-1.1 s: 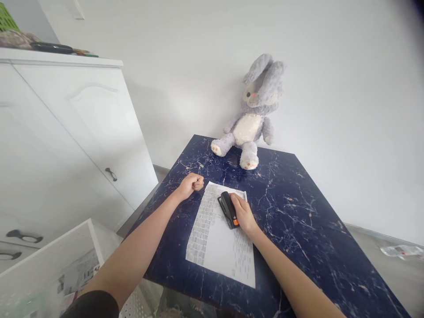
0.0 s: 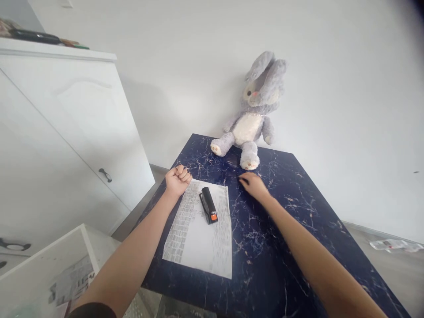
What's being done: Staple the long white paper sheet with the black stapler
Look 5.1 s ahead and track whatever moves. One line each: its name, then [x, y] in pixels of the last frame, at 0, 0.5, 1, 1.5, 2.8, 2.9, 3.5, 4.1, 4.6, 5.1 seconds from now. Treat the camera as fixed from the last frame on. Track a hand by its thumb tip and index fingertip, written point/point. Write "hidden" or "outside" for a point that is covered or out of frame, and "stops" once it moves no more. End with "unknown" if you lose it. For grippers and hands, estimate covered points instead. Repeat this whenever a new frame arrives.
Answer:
black stapler with orange button: [208, 205] [208, 205] [218, 206] [282, 206] [263, 211] [267, 212] [252, 213] [248, 213] [250, 214] [256, 214]
long white printed paper sheet: [200, 228] [200, 228] [200, 228] [250, 251] [242, 239] [247, 240] stops
small silver staple strip: [240, 179] [264, 178] [284, 190] stops
left hand: [182, 167]/[177, 175] [184, 168]/[179, 175] [187, 170]/[181, 175] [232, 204]/[232, 194] [240, 220]/[244, 204] [234, 209]/[240, 201] [227, 202]/[231, 209] [228, 207]/[238, 208] [225, 205]/[237, 204] [237, 214]/[238, 203]
right hand: [242, 181]/[239, 179] [260, 184]/[258, 178] [218, 207]/[218, 201] [277, 197]/[278, 194] [270, 192]/[262, 190] [269, 192]/[261, 192] [258, 194]/[250, 197] [255, 195]/[250, 201] [251, 214]/[249, 207] [252, 209]/[247, 207]

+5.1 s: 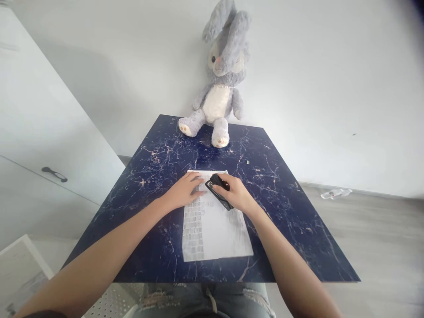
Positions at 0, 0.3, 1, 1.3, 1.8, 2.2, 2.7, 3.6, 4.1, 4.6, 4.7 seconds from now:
black stapler with orange button: [219, 190] [216, 196] [215, 199] [215, 199] [215, 195] [211, 197] [211, 201] [205, 184] [209, 198] [205, 202] [205, 202]
small silver staple strip: [248, 163] [248, 163] [221, 157] [184, 155] stops
left hand: [204, 193]/[206, 182] [201, 189]/[208, 182] [193, 203]/[205, 183] [191, 203]/[204, 182] [190, 202]/[203, 182] [190, 204]/[203, 183] [189, 169]/[197, 172] [192, 172]/[198, 172] [191, 168]/[195, 165] [198, 180]/[205, 171] [194, 175]/[200, 167]
right hand: [215, 186]/[211, 185] [209, 192]/[208, 190] [224, 160]/[220, 157] [186, 157]/[183, 153] [217, 204]/[217, 197] [218, 205]/[213, 198] [224, 204]/[214, 192] [216, 193]/[200, 184] [212, 202]/[212, 195] [198, 183]/[191, 179] [206, 176]/[200, 172]

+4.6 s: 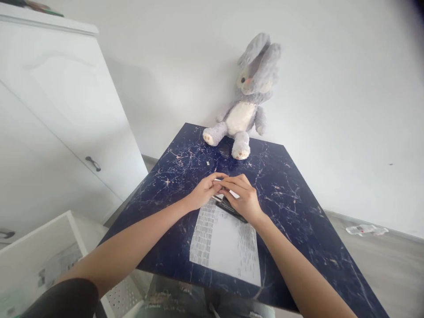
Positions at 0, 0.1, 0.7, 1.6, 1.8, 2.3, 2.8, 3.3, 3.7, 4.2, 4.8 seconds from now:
black stapler with orange button: [229, 208] [229, 208] [229, 208] [238, 207] [245, 204] [251, 200] [252, 200] [251, 201] [244, 201] stops
small silver staple strip: [207, 163] [207, 163] [207, 163] [207, 163] [207, 163] [207, 163] [212, 170] [217, 178] [222, 187] [226, 198] hidden
small silver staple strip: hidden [225, 185] [250, 182] [275, 180] stops
left hand: [225, 188]/[230, 180] [222, 183]/[226, 177] [210, 172]/[211, 175] [215, 181]/[220, 182] [223, 181]/[228, 184] [218, 179]/[220, 183] [207, 174]/[215, 167] [204, 173]/[207, 175] [225, 188]/[223, 187] [229, 200]/[228, 199] [228, 200]/[227, 198]
right hand: [224, 191]/[218, 186] [231, 186]/[226, 181] [273, 179]/[267, 180] [234, 210]/[235, 208] [236, 210]/[242, 210] [242, 203]/[245, 203] [242, 202]/[242, 200] [241, 203]/[240, 199] stops

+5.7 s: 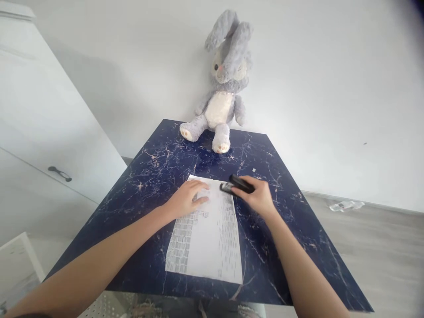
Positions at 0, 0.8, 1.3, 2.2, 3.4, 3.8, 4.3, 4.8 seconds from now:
black stapler with orange button: [237, 185] [245, 188] [243, 188] [240, 197] [235, 191] [230, 192] [230, 194] [228, 194]
long white printed paper sheet: [206, 229] [205, 227] [204, 229] [199, 239] [194, 251] [191, 251] stops
left hand: [209, 202]/[211, 191] [207, 211]/[217, 199] [206, 212]/[219, 203] [208, 218]/[226, 211] [215, 224]/[218, 201] [212, 224]/[215, 205] [211, 221]/[216, 203] [211, 221]/[216, 202]
right hand: [234, 189]/[235, 182] [243, 190]/[242, 183] [241, 190]/[240, 185] [233, 202]/[232, 197] [231, 194]/[228, 186] [225, 195]/[222, 188] [224, 198]/[221, 193] [223, 199]/[218, 195]

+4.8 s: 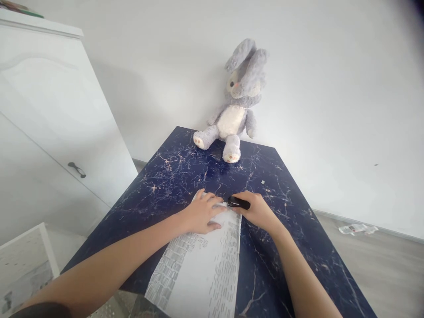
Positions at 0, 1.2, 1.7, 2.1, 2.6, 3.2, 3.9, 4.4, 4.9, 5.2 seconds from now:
black stapler with orange button: [238, 203] [233, 201] [244, 203] [255, 187] [226, 202] [269, 207] [268, 208] [229, 199] [179, 189] [180, 187]
long white printed paper sheet: [201, 256] [199, 257] [200, 251] [212, 247] [222, 254] [277, 261] [274, 259] [216, 246] [161, 239] [167, 236]
left hand: [222, 228]/[227, 210] [221, 229]/[223, 208] [220, 230]/[223, 207] [216, 228]/[220, 203] [203, 193]/[207, 194] [205, 193]/[209, 193] [207, 191]/[209, 193] [147, 152]/[144, 169] [155, 154]/[148, 170] [159, 155]/[152, 169]
right hand: [235, 207]/[231, 203] [227, 197]/[229, 203] [245, 207]/[242, 202] [252, 186]/[253, 187] [226, 202]/[229, 204] [270, 210]/[272, 211] [265, 190]/[259, 183] [233, 185]/[230, 178] [185, 171]/[186, 165] [184, 170]/[188, 163]

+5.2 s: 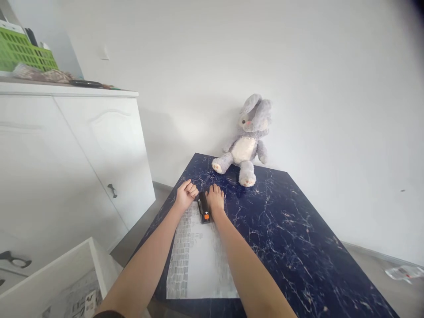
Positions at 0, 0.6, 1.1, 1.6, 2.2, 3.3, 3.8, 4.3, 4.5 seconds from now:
black stapler with orange button: [204, 208] [205, 206] [204, 206] [208, 206] [248, 216] [249, 229] [247, 230] [242, 218] [245, 220]
long white printed paper sheet: [198, 252] [198, 252] [198, 252] [198, 252] [257, 268] [251, 266] stops
left hand: [191, 179]/[184, 191] [197, 181]/[191, 192] [199, 181]/[194, 193] [204, 183]/[199, 196] [221, 199]/[222, 204] [234, 205]/[239, 207] [230, 203]/[235, 207] [233, 204]/[237, 205] [236, 208]/[238, 208]
right hand: [208, 192]/[210, 185] [209, 194]/[207, 187] [203, 214]/[208, 198] [208, 214]/[212, 199] [251, 224]/[250, 209] [264, 234]/[250, 221] [259, 236]/[248, 221] [255, 234]/[242, 223] [258, 233]/[245, 222]

